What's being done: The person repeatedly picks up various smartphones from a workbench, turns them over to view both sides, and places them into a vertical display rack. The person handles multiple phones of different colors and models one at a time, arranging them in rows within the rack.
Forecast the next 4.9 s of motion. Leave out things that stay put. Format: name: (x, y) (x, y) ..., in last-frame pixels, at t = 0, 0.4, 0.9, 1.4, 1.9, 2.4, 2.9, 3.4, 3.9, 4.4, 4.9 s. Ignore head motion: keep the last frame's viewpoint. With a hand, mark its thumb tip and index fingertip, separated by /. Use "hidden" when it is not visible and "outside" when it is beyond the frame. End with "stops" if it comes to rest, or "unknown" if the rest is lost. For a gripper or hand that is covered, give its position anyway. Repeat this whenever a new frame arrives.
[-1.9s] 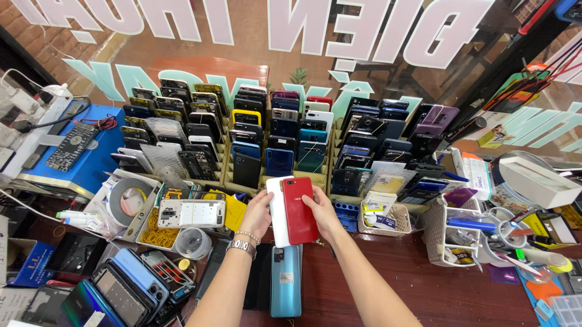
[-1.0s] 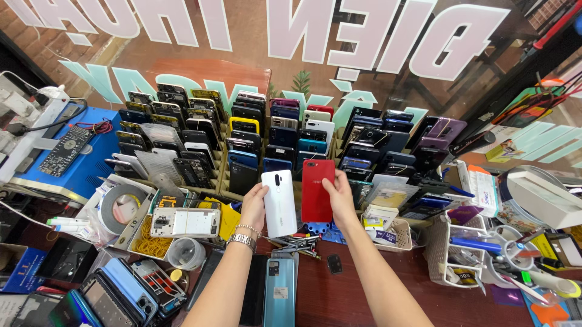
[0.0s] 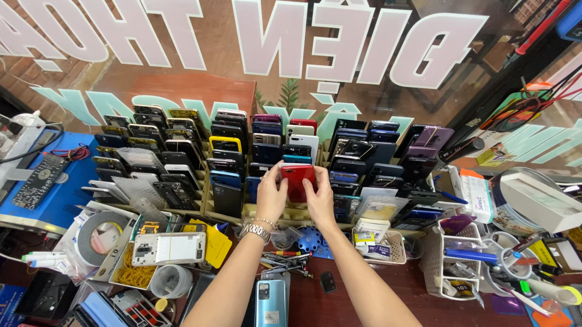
red phone back cover: (297, 183) (293, 189) (296, 196) (296, 194) (301, 186) stops
white phone back cover: (289, 166) (291, 171) (297, 183) (298, 181) stops
teal phone back cover with sticker: (270, 305) (270, 305) (270, 305) (270, 305) (270, 305) (278, 313) (282, 311) (311, 298) (295, 285) (298, 210) (297, 207)
left hand: (285, 179)/(282, 163) (281, 184)/(276, 170) (282, 191)/(279, 175) (281, 195)/(279, 181) (267, 233)/(266, 234) (264, 295)/(258, 291) (268, 297)/(268, 290) (262, 292)/(262, 288) (271, 272)/(276, 272) (279, 216)/(280, 206) (282, 207)/(278, 203)
right hand: (306, 179)/(311, 169) (302, 185)/(308, 176) (306, 194)/(311, 183) (305, 193)/(321, 170) (286, 233)/(285, 229) (285, 302)/(292, 297) (288, 302)/(290, 297) (319, 291)/(320, 284) (306, 280)/(304, 273) (308, 214)/(310, 209) (306, 209)/(310, 206)

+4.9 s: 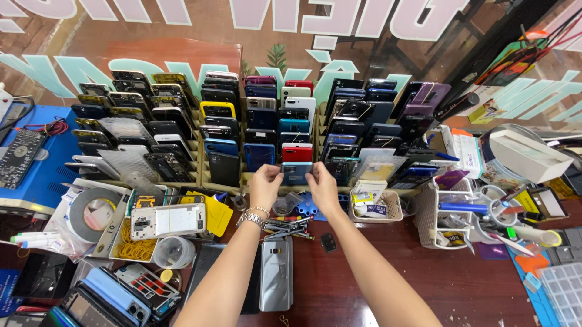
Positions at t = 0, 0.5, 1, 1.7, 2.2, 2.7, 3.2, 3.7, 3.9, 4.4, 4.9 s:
silver Samsung back cover: (276, 274) (276, 274) (276, 274) (281, 275) (292, 279) (288, 235) (298, 190) (308, 96) (281, 100) (264, 114) (262, 123)
left hand: (282, 174)/(278, 170) (285, 169)/(281, 169) (262, 192)/(263, 191) (271, 258)/(265, 253) (279, 264)/(275, 255) (282, 226)/(284, 221) (254, 173)/(252, 166) (259, 143)/(262, 133) (258, 143)/(261, 133) (253, 131)/(246, 114) (253, 129)/(251, 117)
right hand: (307, 174)/(310, 171) (308, 169)/(313, 168) (307, 181)/(308, 181) (289, 259)/(297, 252) (298, 261)/(301, 255) (298, 217)/(297, 213) (311, 170)/(311, 168) (334, 92)/(337, 87) (297, 94)/(301, 83) (272, 111)/(271, 103) (271, 124)/(268, 117)

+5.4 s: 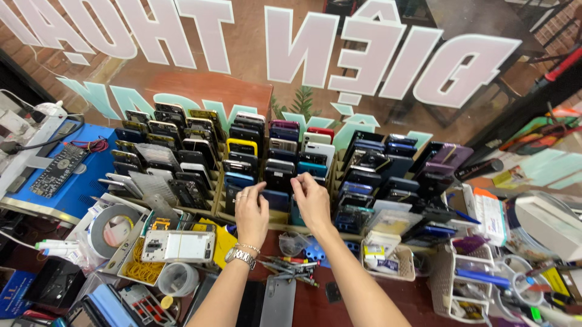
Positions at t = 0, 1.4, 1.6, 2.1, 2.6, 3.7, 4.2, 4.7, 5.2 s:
gray-blue phone back cover: (277, 302) (282, 308) (285, 310) (307, 273) (307, 248) (276, 181) (291, 155) (319, 143) (335, 147)
left hand: (262, 195)/(264, 184) (265, 291)/(266, 294) (264, 293)/(265, 295) (288, 282)/(295, 280) (289, 250)/(293, 244) (268, 198)/(265, 191) (268, 192)/(267, 184) (273, 186)/(273, 178) (307, 185)/(306, 180)
right hand: (294, 180)/(296, 184) (290, 302)/(301, 296) (292, 302)/(295, 300) (310, 273)/(312, 272) (313, 242)/(311, 238) (288, 176)/(285, 167) (317, 147)/(315, 137) (352, 143)/(351, 135) (370, 144)/(370, 137)

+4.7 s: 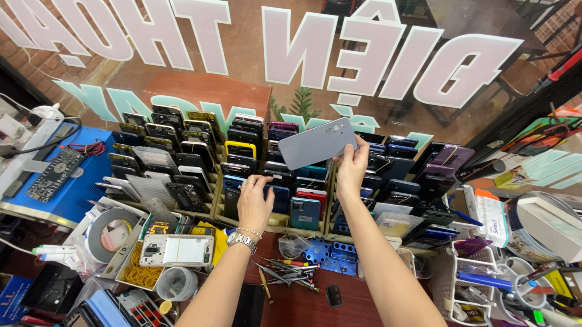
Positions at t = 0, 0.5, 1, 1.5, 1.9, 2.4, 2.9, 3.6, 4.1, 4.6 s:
gray-blue phone back cover: (317, 144) (336, 147) (323, 167) (314, 177) (313, 182) hidden hidden hidden hidden hidden
light blue iPhone with black screen: (250, 306) (250, 306) (250, 306) (250, 306) (250, 306) (250, 306) (250, 306) (246, 302) (260, 279) (273, 258)
left hand: (271, 188)/(271, 180) (305, 186)/(305, 182) (308, 193)/(304, 187) (307, 193)/(305, 187) (307, 193)/(303, 183) (278, 205)/(276, 201) (248, 273)/(243, 275) (242, 300)/(236, 306) (227, 297)/(238, 290) (243, 275)/(254, 268)
right hand: (350, 144)/(349, 136) (368, 145)/(368, 137) (339, 161)/(339, 152) (324, 176)/(322, 168) (326, 185)/(322, 176) (297, 196)/(298, 189) (268, 269)/(267, 273) (241, 307)/(239, 302) (253, 288)/(256, 276) (270, 265)/(269, 261)

